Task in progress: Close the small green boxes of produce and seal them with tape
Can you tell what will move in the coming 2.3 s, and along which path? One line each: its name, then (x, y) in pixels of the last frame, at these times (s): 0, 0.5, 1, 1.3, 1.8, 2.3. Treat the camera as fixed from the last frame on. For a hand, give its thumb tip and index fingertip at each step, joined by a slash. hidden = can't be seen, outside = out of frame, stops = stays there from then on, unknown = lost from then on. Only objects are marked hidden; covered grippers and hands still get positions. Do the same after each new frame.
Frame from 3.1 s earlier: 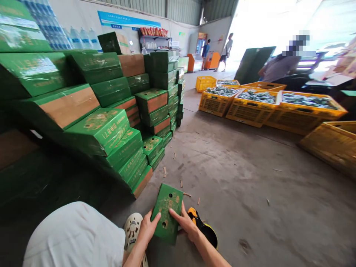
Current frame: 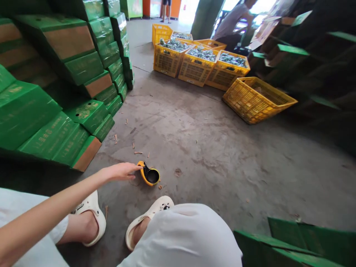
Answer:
short stack of open green produce boxes: (267, 254) (267, 254) outside (267, 256) (185, 162) (187, 166)
left hand: (134, 178)/(143, 169) (293, 257)/(326, 258) outside outside/(291, 264) (201, 179)/(193, 178) (201, 176)/(199, 160)

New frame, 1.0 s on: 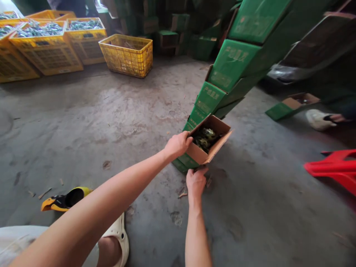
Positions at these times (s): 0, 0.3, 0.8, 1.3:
short stack of open green produce boxes: (201, 147) (190, 147) (102, 145) (102, 146)
left hand: (190, 137)/(190, 136) (171, 140)/(170, 144) (69, 154)/(66, 158) (68, 150)/(71, 137)
right hand: (194, 170)/(198, 167) (182, 174)/(180, 176) (118, 168)/(117, 167) (120, 163)/(120, 161)

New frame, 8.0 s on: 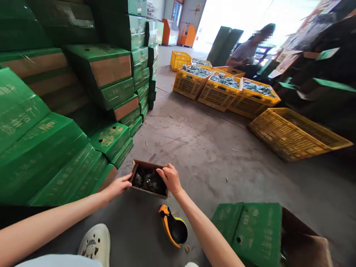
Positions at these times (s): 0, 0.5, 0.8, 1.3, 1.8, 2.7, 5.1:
small green produce box with flaps: (150, 180) (155, 182) (155, 182) (151, 209) (153, 205) (151, 205) (150, 209)
yellow and black tape dispenser: (174, 226) (171, 227) (168, 223) (187, 232) (183, 227) stops
left hand: (134, 183)/(135, 173) (147, 190)/(146, 180) (145, 192)/(143, 193) (139, 227)/(137, 229) (146, 206)/(151, 197) (136, 193)/(131, 181) (145, 184)/(143, 185)
right hand: (158, 170)/(164, 180) (164, 240)/(170, 218) (171, 239)/(170, 225) (187, 219)/(188, 223) (158, 213)/(156, 214) (164, 215)/(159, 212) (162, 207)/(171, 217)

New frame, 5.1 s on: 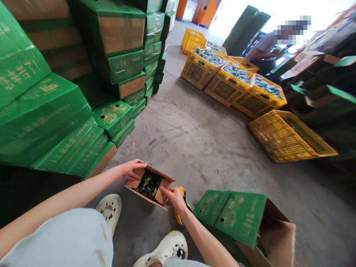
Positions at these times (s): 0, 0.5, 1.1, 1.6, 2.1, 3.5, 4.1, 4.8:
small green produce box with flaps: (149, 186) (148, 187) (144, 183) (144, 184) (146, 184) hidden (141, 184) (141, 184)
yellow and black tape dispenser: (181, 206) (181, 206) (181, 206) (181, 206) (181, 206) (148, 178) (147, 179) (145, 179)
left hand: (147, 165)/(144, 165) (143, 176)/(142, 167) (140, 176)/(141, 166) (143, 202)/(152, 178) (142, 194)/(153, 177) unknown
right hand: (161, 186)/(168, 195) (163, 188)/(165, 196) (152, 185)/(156, 173) (150, 189)/(154, 173) (146, 200)/(154, 173) (148, 179)/(156, 185) stops

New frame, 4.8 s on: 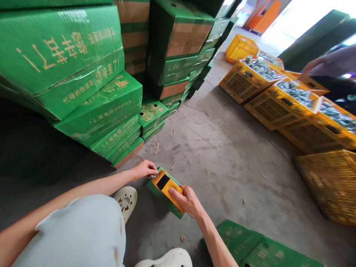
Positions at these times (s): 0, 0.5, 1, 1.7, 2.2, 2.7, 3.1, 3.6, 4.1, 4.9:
small green produce box with flaps: (165, 193) (165, 193) (165, 193) (168, 193) (170, 193) (171, 196) (172, 198) (172, 196) (158, 187) (158, 187)
yellow and black tape dispenser: (169, 189) (170, 192) (167, 191) (168, 192) (170, 193) (184, 207) (183, 209) (198, 222) (185, 213) (210, 245)
left hand: (158, 172)/(156, 172) (145, 164)/(142, 165) (149, 170)/(148, 172) unknown
right hand: (169, 189)/(176, 198) (170, 190)/(182, 200) (169, 187)/(176, 199) (167, 186)/(175, 197) (171, 191)/(180, 202) (180, 203)/(190, 214) (180, 205)/(189, 216) (194, 217)/(204, 230) (184, 211)/(192, 223) (206, 240)/(212, 253)

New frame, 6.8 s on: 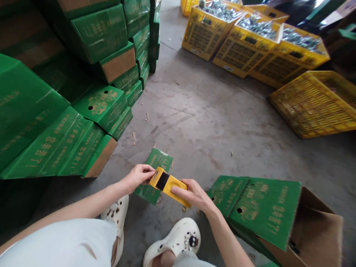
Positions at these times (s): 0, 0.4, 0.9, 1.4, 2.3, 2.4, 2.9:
small green produce box with flaps: (154, 175) (154, 175) (154, 175) (154, 174) (142, 170) (141, 170) (136, 160)
yellow and black tape dispenser: (170, 187) (192, 194) (185, 186) (180, 185) (186, 200) (182, 194) (164, 182)
left hand: (159, 172)/(156, 175) (139, 160)/(137, 162) (147, 162)/(146, 165) (157, 183)/(148, 160) (138, 173)/(133, 149) (137, 172)/(132, 148) (137, 173)/(130, 148)
right hand: (171, 187)/(179, 194) (192, 194)/(201, 200) (182, 185)/(190, 191) (177, 185)/(187, 191) (185, 199)/(190, 205) (181, 195)/(186, 201) (161, 181)/(169, 188)

